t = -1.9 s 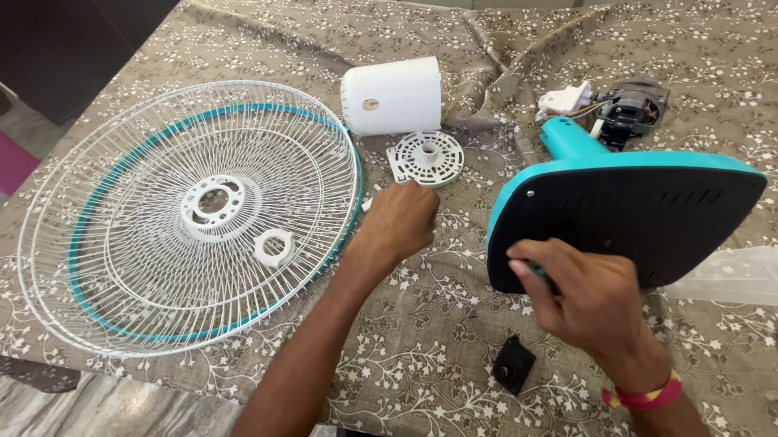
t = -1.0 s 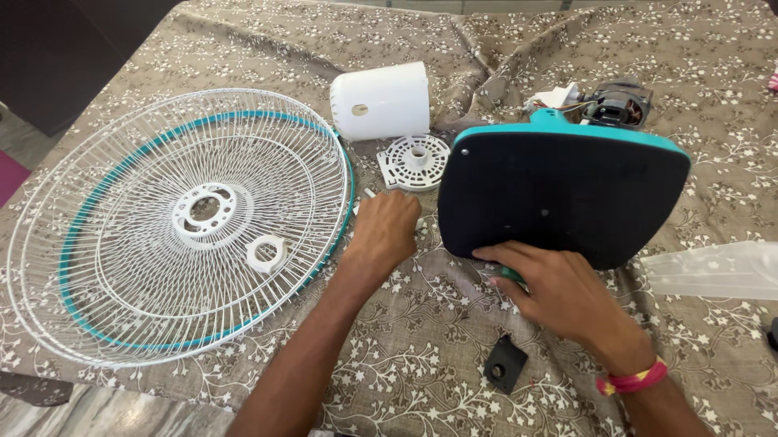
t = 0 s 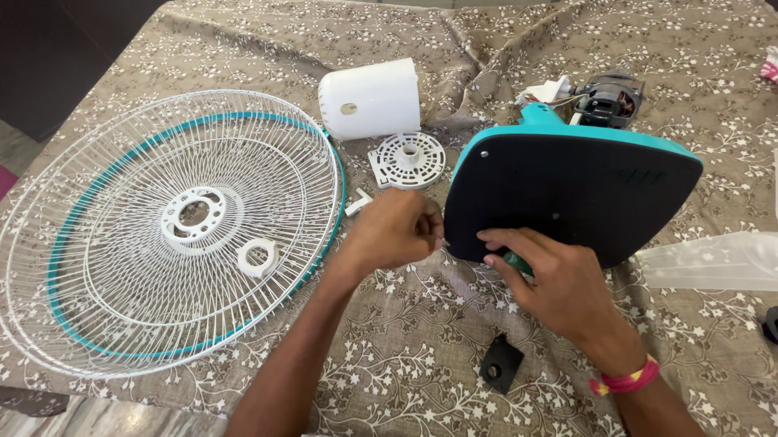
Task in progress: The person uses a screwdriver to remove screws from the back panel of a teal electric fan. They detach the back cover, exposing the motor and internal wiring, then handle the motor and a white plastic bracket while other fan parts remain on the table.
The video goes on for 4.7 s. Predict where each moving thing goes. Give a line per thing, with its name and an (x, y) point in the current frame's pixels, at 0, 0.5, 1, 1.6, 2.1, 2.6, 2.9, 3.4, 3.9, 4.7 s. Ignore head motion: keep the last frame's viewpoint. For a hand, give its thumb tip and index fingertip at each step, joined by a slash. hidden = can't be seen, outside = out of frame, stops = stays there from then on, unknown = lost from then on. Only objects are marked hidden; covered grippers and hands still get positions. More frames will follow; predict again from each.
teal fan body with black base plate and motor: (569, 192) (569, 192) (569, 192) (569, 192) (569, 192) (569, 192) (569, 192) (569, 192) (572, 192) (587, 191)
green-handled screwdriver: (515, 261) (509, 266) (509, 266) (513, 268) (511, 270) (511, 280) (516, 285) (514, 279) (500, 274) (504, 271)
small silver screw: hidden hidden hidden hidden hidden hidden (474, 273) (478, 265) (469, 260) (480, 257)
left hand: (422, 240)/(431, 241) (378, 224)/(378, 219) (402, 203)/(407, 200) (387, 210)/(386, 210) (389, 237)/(391, 232) (458, 281)/(465, 280) (466, 287)/(471, 286) (443, 271)/(452, 271) (458, 243)/(457, 213) (477, 245)/(456, 228)
right hand: (488, 261)/(485, 237) (485, 270)/(484, 248) (485, 270)/(484, 247) (490, 270)/(489, 250) (490, 275)/(484, 251) (481, 286)/(480, 259) (486, 287)/(484, 272) (484, 282)/(491, 269) (471, 273)/(479, 263) (485, 267)/(491, 257)

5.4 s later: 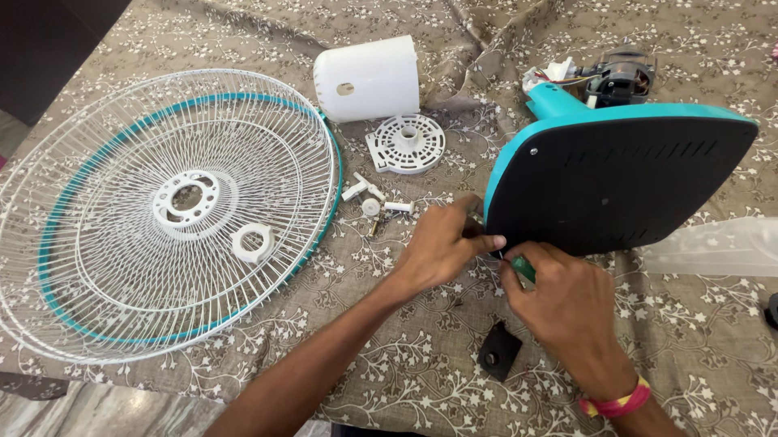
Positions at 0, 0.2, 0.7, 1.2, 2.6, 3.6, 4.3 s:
teal fan body with black base plate and motor: (615, 175) (615, 177) (623, 182) stops
green-handled screwdriver: (523, 267) (524, 267) (535, 277) (542, 278) (536, 286) stops
left hand: (504, 242)/(481, 223) (503, 248)/(483, 226) (500, 263)/(498, 216) (507, 267)/(497, 210) (508, 268)/(500, 224) (500, 264)/(494, 231) (500, 264)/(494, 231)
right hand: (507, 265)/(516, 261) (509, 264)/(516, 258) (519, 273)/(522, 269) (524, 271)/(533, 264) (520, 275)/(533, 272) (521, 270)/(531, 272) (521, 269)/(531, 270)

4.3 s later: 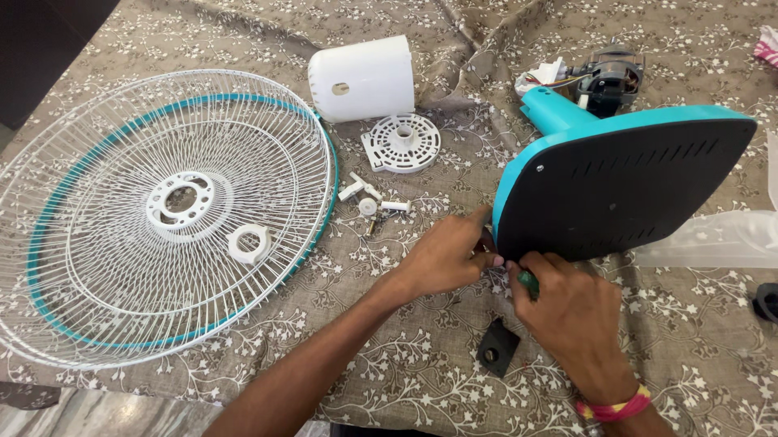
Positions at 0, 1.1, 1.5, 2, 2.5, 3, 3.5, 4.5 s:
green-handled screwdriver: (528, 280) (570, 314) (563, 315) (546, 316) (536, 300) (554, 313) (553, 313) (542, 294)
left hand: (496, 262)/(489, 229) (508, 275)/(497, 224) (503, 272)/(496, 222) (501, 273)/(496, 222) (503, 272)/(498, 224) (512, 274)/(501, 232) stops
right hand: (516, 266)/(526, 268) (560, 304)/(561, 294) (554, 307)/(556, 301) (531, 314)/(554, 304) (542, 304)/(549, 311) (547, 310)/(554, 301) (543, 309)/(552, 297) (550, 299)/(552, 295)

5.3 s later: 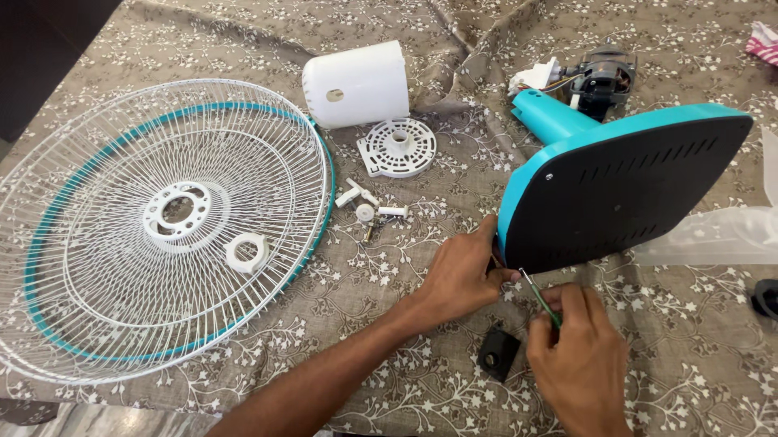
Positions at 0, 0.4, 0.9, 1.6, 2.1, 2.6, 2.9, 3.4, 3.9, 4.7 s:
teal fan body with black base plate and motor: (621, 181) (620, 181) (619, 179) (620, 178) (595, 170) (563, 165) stops
green-handled screwdriver: (551, 313) (535, 292) (535, 292) (532, 287) (529, 291) (510, 275) (516, 287) (513, 291) (514, 294) (567, 300)
small silver screw: (521, 269) (521, 269) (518, 266) (521, 265) (488, 248) (456, 231) (456, 231) (456, 231) (456, 231) hidden
left hand: (512, 278)/(498, 237) (513, 279)/(501, 237) (509, 273)/(500, 232) (509, 269)/(501, 234) (485, 245)/(476, 214) (384, 203)/(375, 201) (352, 229)/(354, 223) (354, 226)/(360, 217) (354, 223)/(356, 212) (503, 266)/(499, 247)
right hand: (546, 314)/(551, 301) (545, 309)/(545, 292) (547, 292)/(530, 288) (548, 296)/(546, 289) (537, 280)/(522, 284) (509, 282)/(496, 285) (500, 281)/(500, 282) (496, 287)/(499, 283) (496, 289)/(502, 284) (521, 274)/(521, 263)

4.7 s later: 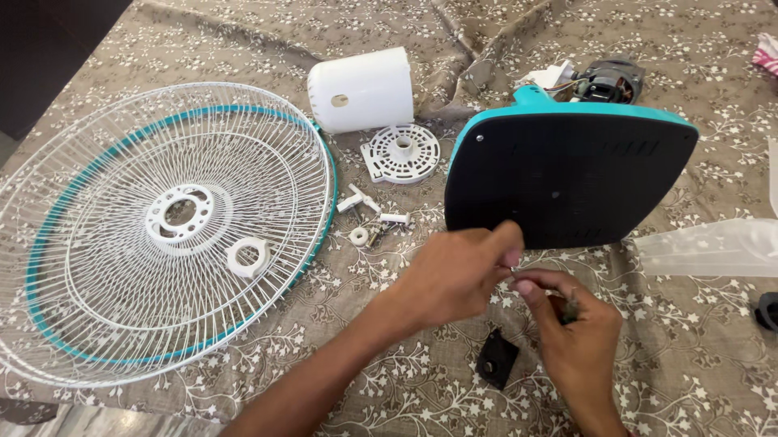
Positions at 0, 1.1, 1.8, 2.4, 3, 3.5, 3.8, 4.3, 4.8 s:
teal fan body with black base plate and motor: (568, 174) (564, 172) (557, 171) (554, 170) (540, 170) stops
green-handled screwdriver: (569, 311) (746, 226) (741, 159) (751, 142) (731, 158) (707, 188) (705, 191) (679, 186) (671, 169)
small silver screw: (513, 272) (673, 182) (687, 131) hidden hidden (666, 135) hidden hidden hidden
left hand: (504, 275)/(500, 256) (475, 220)/(430, 187) (483, 217)/(461, 185) (480, 213)/(459, 179) (462, 199)/(444, 174) (461, 200)/(443, 176) (464, 198)/(443, 173) stops
right hand: (522, 284)/(522, 273) (677, 194)/(690, 191) (681, 135)/(701, 139) (678, 124)/(704, 116) (658, 135)/(674, 112) (662, 142)/(675, 137) (672, 141)/(671, 135) (669, 136)/(678, 146) (671, 128)/(682, 149)

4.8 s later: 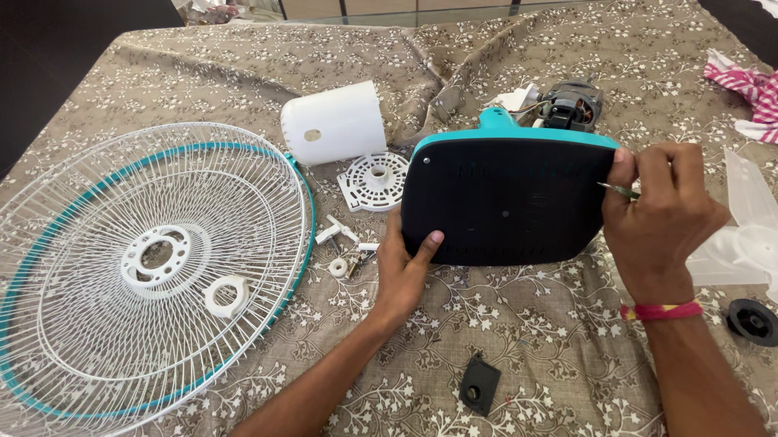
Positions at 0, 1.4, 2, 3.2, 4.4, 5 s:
green-handled screwdriver: (627, 192) (707, 180) (682, 220) (672, 227) (667, 209) (665, 212)
left hand: (441, 230)/(421, 206) (508, 222)/(496, 186) (592, 171)/(566, 122) (591, 170)/(563, 124) stops
right hand: (622, 154)/(635, 172) (680, 167)/(703, 131) (670, 212)/(685, 207) (658, 216)/(678, 210) (671, 216)/(680, 202) (687, 227)/(697, 205)

